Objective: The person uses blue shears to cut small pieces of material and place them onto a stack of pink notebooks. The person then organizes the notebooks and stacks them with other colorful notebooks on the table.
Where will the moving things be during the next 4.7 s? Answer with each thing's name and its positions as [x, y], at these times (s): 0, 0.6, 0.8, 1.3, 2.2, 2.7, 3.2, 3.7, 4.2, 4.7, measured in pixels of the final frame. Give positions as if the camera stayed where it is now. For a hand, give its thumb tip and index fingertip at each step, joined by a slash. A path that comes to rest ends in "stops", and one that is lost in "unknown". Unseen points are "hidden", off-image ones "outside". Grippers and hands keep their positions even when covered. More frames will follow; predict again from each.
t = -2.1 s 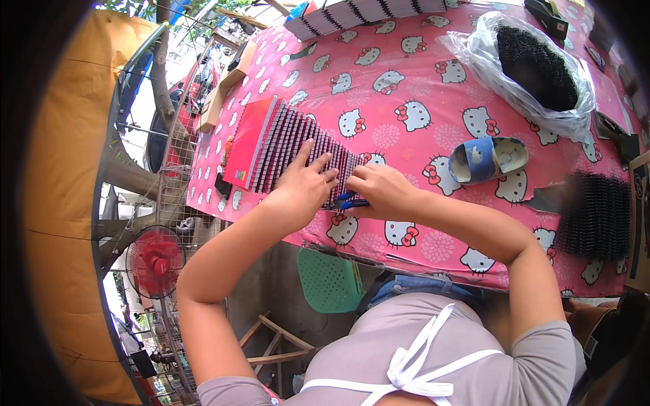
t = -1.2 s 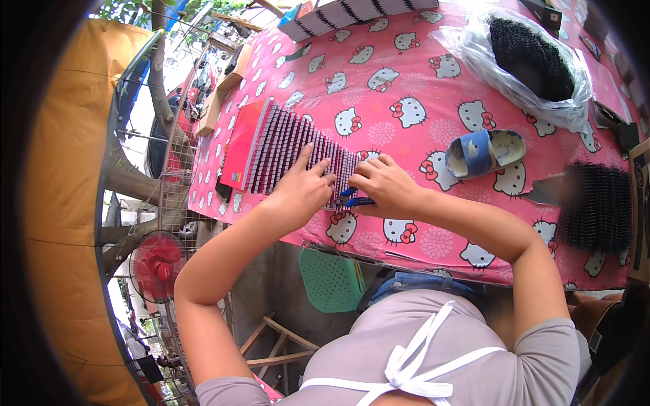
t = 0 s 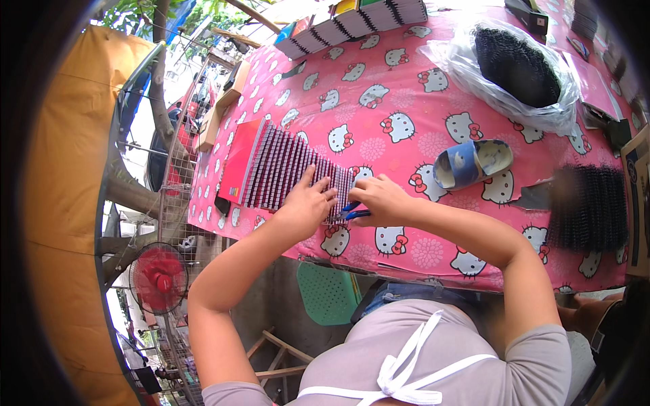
blue-handled shears: [352, 211] [363, 218] [354, 211] [354, 213] [353, 216] [364, 223] [354, 217] [361, 214] [359, 216] [357, 218]
left hand: [315, 212]/[333, 197] [318, 213]/[336, 200] [317, 213]/[333, 201] [315, 211]/[332, 201] [326, 214]/[340, 203] [329, 215]/[341, 203] [328, 216]/[336, 207] [331, 216]/[341, 205] [338, 217]/[350, 204] [334, 218]/[343, 203]
right hand: [354, 223]/[356, 201] [344, 220]/[363, 216] [353, 226]/[358, 207] [348, 221]/[360, 212] [354, 227]/[360, 209] [347, 217]/[364, 219] [356, 226]/[359, 209] [366, 225]/[364, 202] [354, 223]/[365, 211] [361, 228]/[359, 209]

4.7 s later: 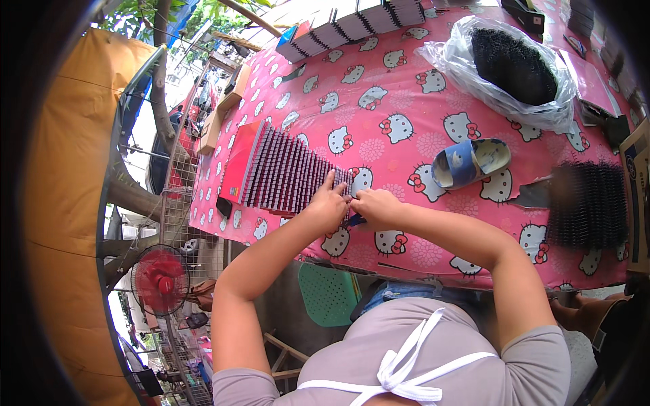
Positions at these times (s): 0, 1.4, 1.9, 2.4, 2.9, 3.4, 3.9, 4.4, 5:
blue-handled shears: [356, 219] [360, 218] [364, 215] [379, 210] [439, 247] [477, 242] [484, 247] [498, 231] [493, 239]
stack of pink spiral notebooks: [283, 174] [283, 174] [283, 174] [283, 174] [282, 180] [295, 141] [311, 75] [317, 48] [311, 39]
left hand: [334, 219]/[343, 205] [332, 224]/[345, 211] [336, 219]/[348, 204] [327, 285]/[322, 262] [338, 223]/[323, 213] [344, 186]/[325, 180] [346, 120]/[325, 116] [344, 84]/[324, 81] [326, 46]/[325, 43]
right hand: [361, 229]/[359, 210] [360, 225]/[367, 211] [372, 224]/[365, 201] [355, 216]/[372, 208] [441, 260]/[442, 232] [473, 252]/[485, 226] [476, 256]/[490, 230] [485, 249]/[504, 224] [483, 247]/[502, 226]

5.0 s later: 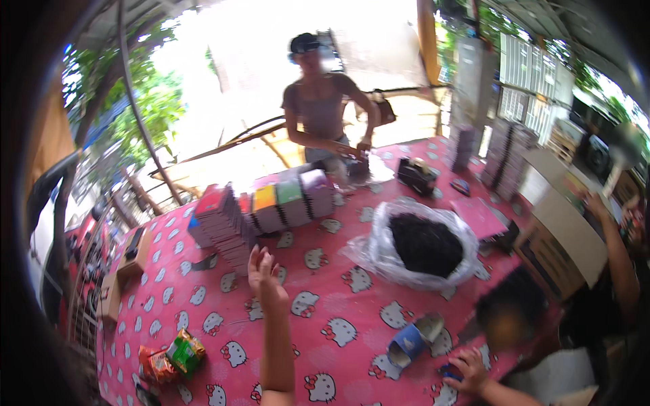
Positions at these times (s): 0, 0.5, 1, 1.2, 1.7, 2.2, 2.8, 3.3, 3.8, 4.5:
right hand: [444, 382]/[451, 361] [441, 377]/[447, 356] [533, 243]/[543, 216] [498, 228]/[499, 209] [521, 177]/[514, 181] [573, 177]/[559, 189] [577, 194]/[568, 187] [566, 195]/[564, 190] [575, 200]/[565, 197] [575, 202]/[569, 208]

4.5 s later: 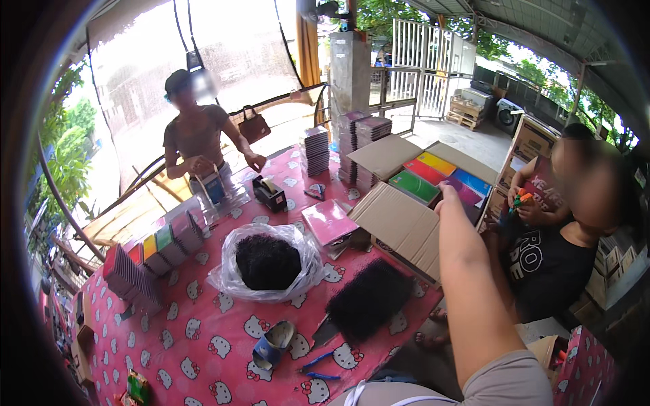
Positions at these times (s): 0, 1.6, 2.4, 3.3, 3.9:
right hand: [445, 181]/[439, 188] [444, 189]/[433, 192] [439, 187]/[429, 190] [445, 193]/[435, 195] [443, 169]/[422, 180]

